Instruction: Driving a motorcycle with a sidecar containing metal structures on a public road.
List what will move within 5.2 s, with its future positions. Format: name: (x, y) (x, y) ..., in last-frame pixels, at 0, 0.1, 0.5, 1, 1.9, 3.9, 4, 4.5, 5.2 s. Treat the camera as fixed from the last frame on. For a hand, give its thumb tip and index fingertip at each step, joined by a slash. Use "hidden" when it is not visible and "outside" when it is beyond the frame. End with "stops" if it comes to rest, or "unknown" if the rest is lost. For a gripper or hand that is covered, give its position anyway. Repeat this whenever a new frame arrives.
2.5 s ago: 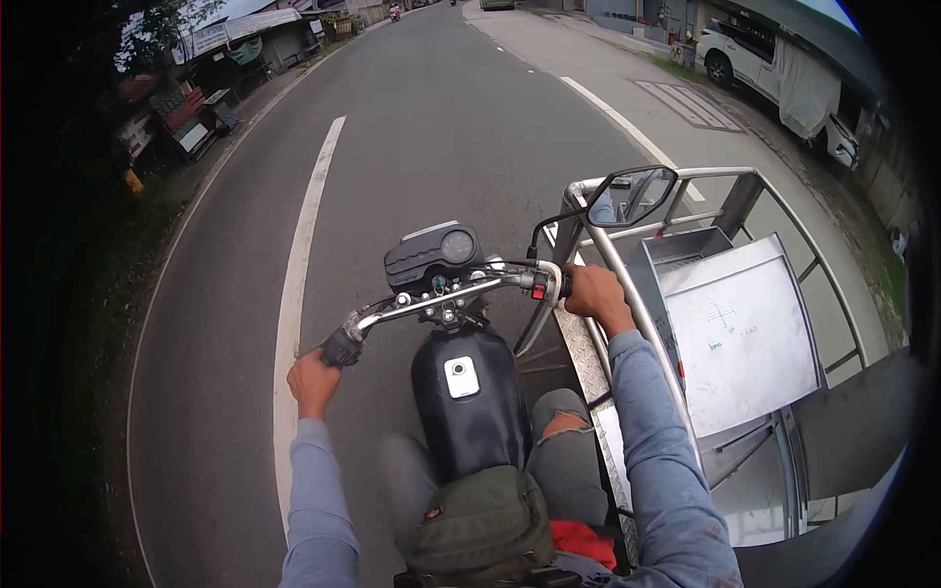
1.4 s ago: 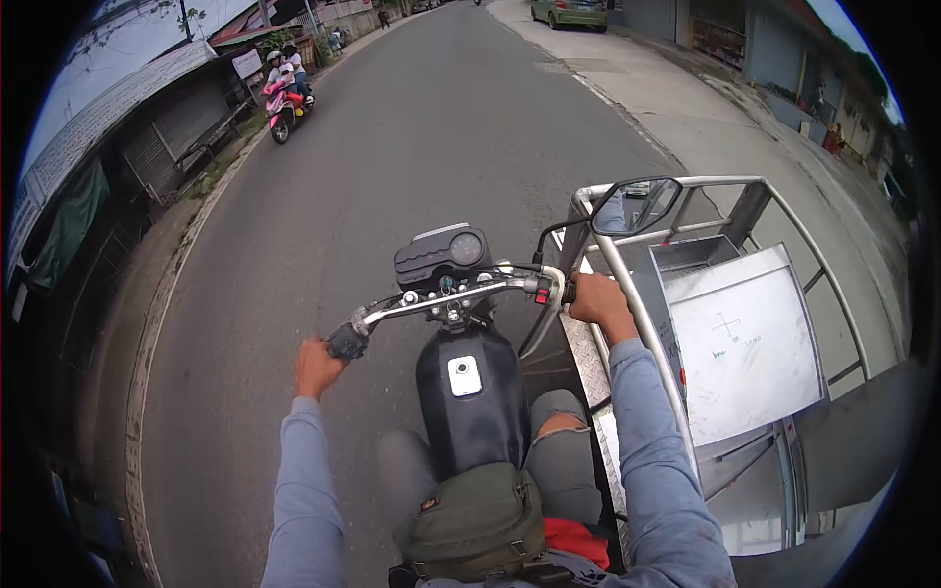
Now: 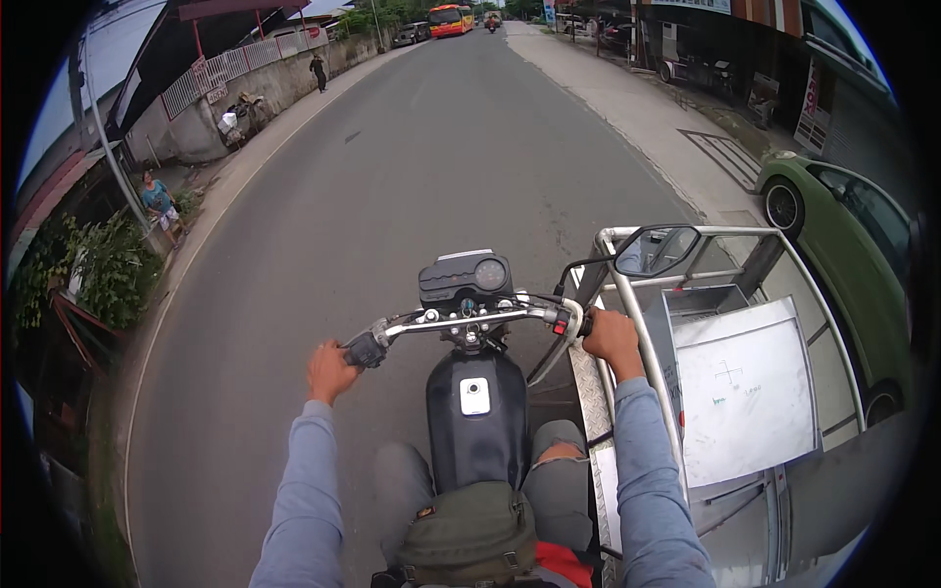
black motorcycle with metal sidecar: (475, 388) (476, 385) (477, 386) (474, 386) (476, 389) (456, 375) (457, 377) (458, 383) (474, 391)
left hand: (360, 361)/(351, 350) (361, 360)/(352, 349) (362, 363)/(354, 349) (361, 362)/(353, 349) (362, 362)/(355, 347) (338, 342)/(332, 331) (336, 344)/(327, 331) (333, 350)/(324, 333) (353, 367)/(343, 353)
right hand: (595, 330)/(591, 313) (594, 327)/(593, 311) (593, 329)/(594, 311) (594, 329)/(593, 310) (594, 328)/(597, 311) (576, 327)/(582, 315) (574, 328)/(581, 315) (582, 336)/(586, 326) (592, 338)/(593, 324)

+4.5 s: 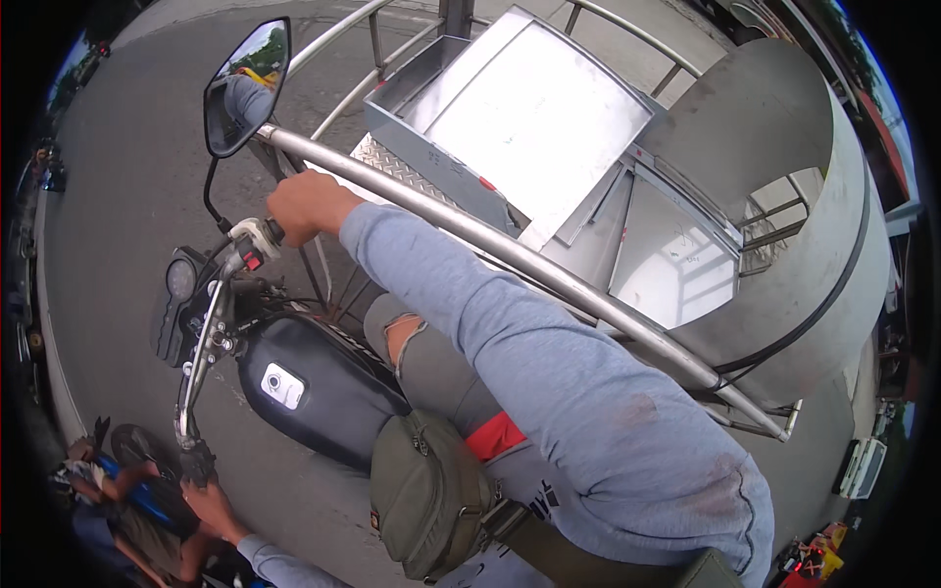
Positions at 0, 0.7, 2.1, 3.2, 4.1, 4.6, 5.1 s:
left hand: (207, 468)/(190, 465) (224, 465)/(209, 464) (214, 454)/(205, 458) (225, 456)/(208, 451) stops
right hand: (301, 230)/(298, 215) (314, 219)/(304, 204) (301, 216)/(299, 201) (312, 199)/(307, 186) (309, 204)/(300, 191) stops

